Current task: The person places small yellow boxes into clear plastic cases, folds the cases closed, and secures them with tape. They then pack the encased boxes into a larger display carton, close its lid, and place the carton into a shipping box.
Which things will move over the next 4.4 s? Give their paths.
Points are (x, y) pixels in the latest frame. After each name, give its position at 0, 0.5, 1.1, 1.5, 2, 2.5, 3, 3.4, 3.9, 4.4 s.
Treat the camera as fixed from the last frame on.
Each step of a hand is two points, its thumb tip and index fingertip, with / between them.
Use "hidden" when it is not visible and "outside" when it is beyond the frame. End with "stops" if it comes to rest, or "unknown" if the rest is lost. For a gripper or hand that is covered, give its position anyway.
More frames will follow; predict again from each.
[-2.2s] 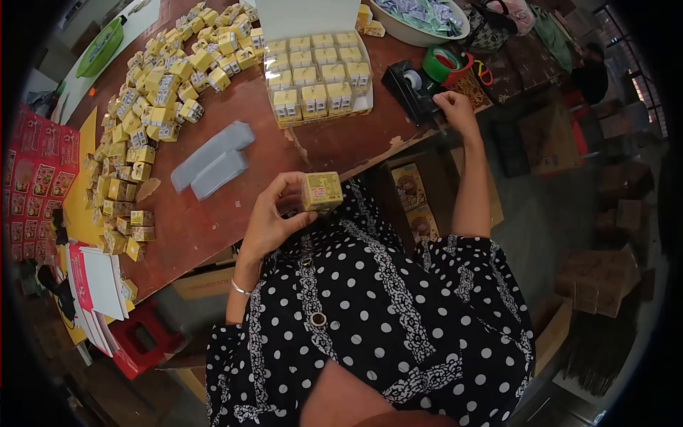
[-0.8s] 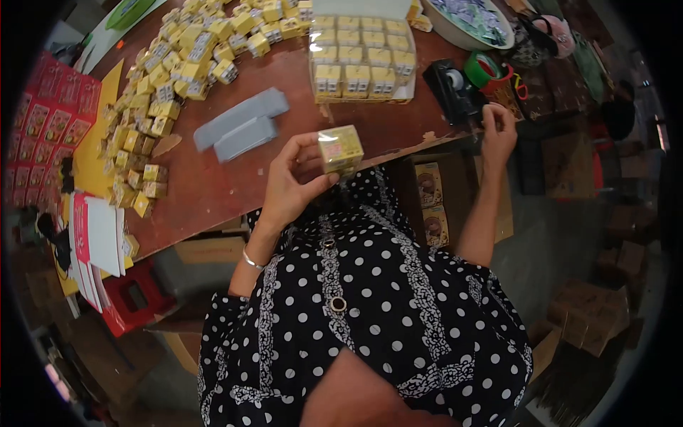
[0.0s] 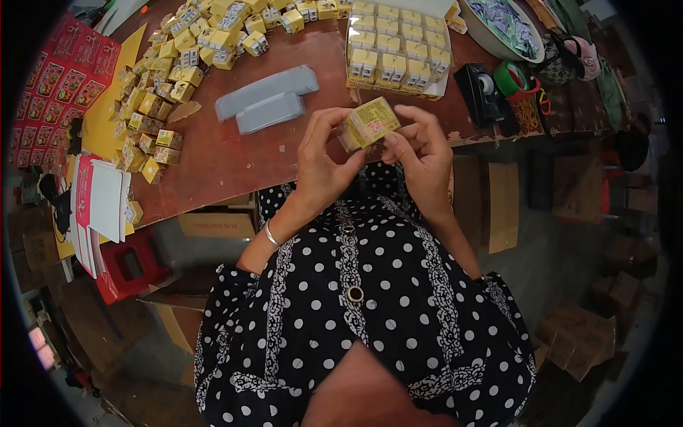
clear plastic case of small yellow boxes: (369, 124) (375, 129) (396, 152) (464, 80) (459, 84) (444, 76) (438, 78) (443, 78) hidden hidden
left hand: (364, 149)/(353, 114) (371, 159)/(360, 124) (373, 161)/(402, 158) (355, 148)/(364, 113) (352, 139)/(353, 108) (367, 98)/(380, 58) (373, 97)/(383, 54) (362, 53)/(346, 23) outside (379, 83)/(387, 48)
right hand: (391, 134)/(392, 118) (378, 144)/(380, 108) (405, 133)/(384, 115) (472, 99)/(485, 75) (470, 104)/(480, 83) (452, 94)/(458, 60) (447, 97)/(441, 63) (474, 60)/(479, 38) outside/(422, 15) (418, 92)/(421, 55)

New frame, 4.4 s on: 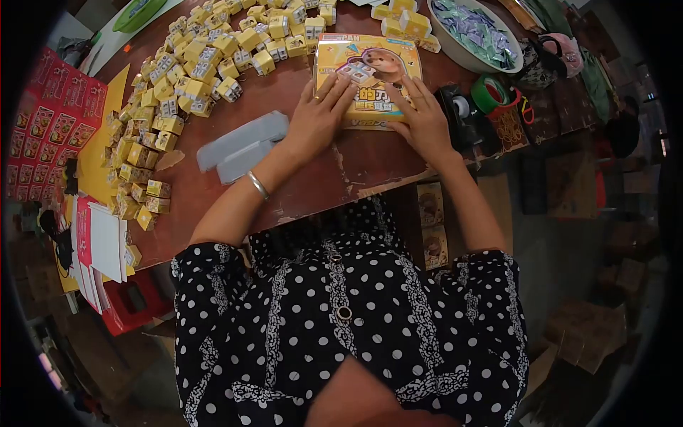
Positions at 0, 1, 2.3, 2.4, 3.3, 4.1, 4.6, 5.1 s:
left hand: (349, 123)/(353, 86) (340, 99)/(349, 78) (338, 120)/(349, 99) (332, 119)/(345, 98) (356, 117)/(364, 100) stops
right hand: (390, 126)/(388, 89) (403, 112)/(402, 82) (403, 121)/(400, 99) (405, 118)/(401, 97) (473, 126)/(472, 134) (479, 146)/(475, 146) (444, 142)/(441, 142) (369, 123)/(366, 124)

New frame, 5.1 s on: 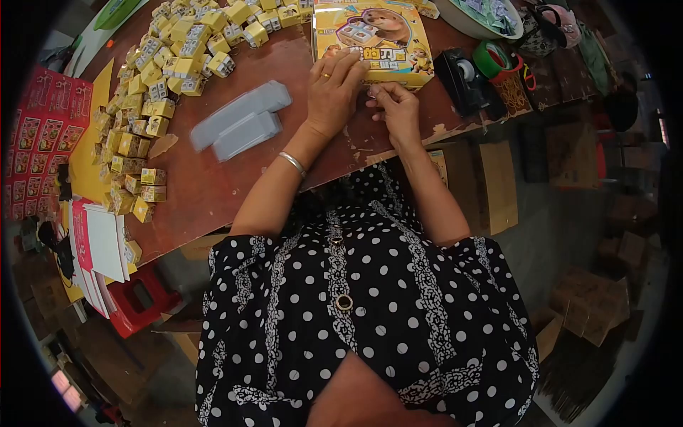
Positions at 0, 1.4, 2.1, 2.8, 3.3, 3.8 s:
yellow printed display carton: (371, 45) (371, 43) (379, 60) (414, 130) (474, 195) (463, 185)
left hand: (360, 80)/(366, 65) (360, 80)/(366, 65) (350, 67)/(333, 63) (392, 91)/(372, 81) (455, 189)/(465, 157) (407, 195)/(407, 185)
right hand: (373, 87)/(370, 88) (369, 80)/(389, 92) (425, 65)/(435, 63) (435, 158)/(417, 153) (485, 224)/(474, 209) (468, 205)/(469, 202)

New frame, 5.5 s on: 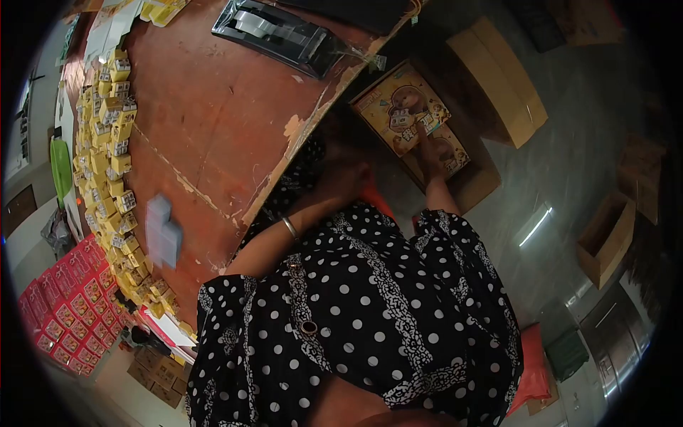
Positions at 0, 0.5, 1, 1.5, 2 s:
left hand: (365, 181)/(367, 168) (322, 226)/(322, 213) (233, 260)/(203, 242) (212, 258)/(205, 238) (212, 257)/(204, 235)
right hand: (410, 136)/(415, 125) (418, 138)/(418, 127) (70, 91)/(82, 74) (133, 23)/(119, 18) (116, 20)/(117, 17)

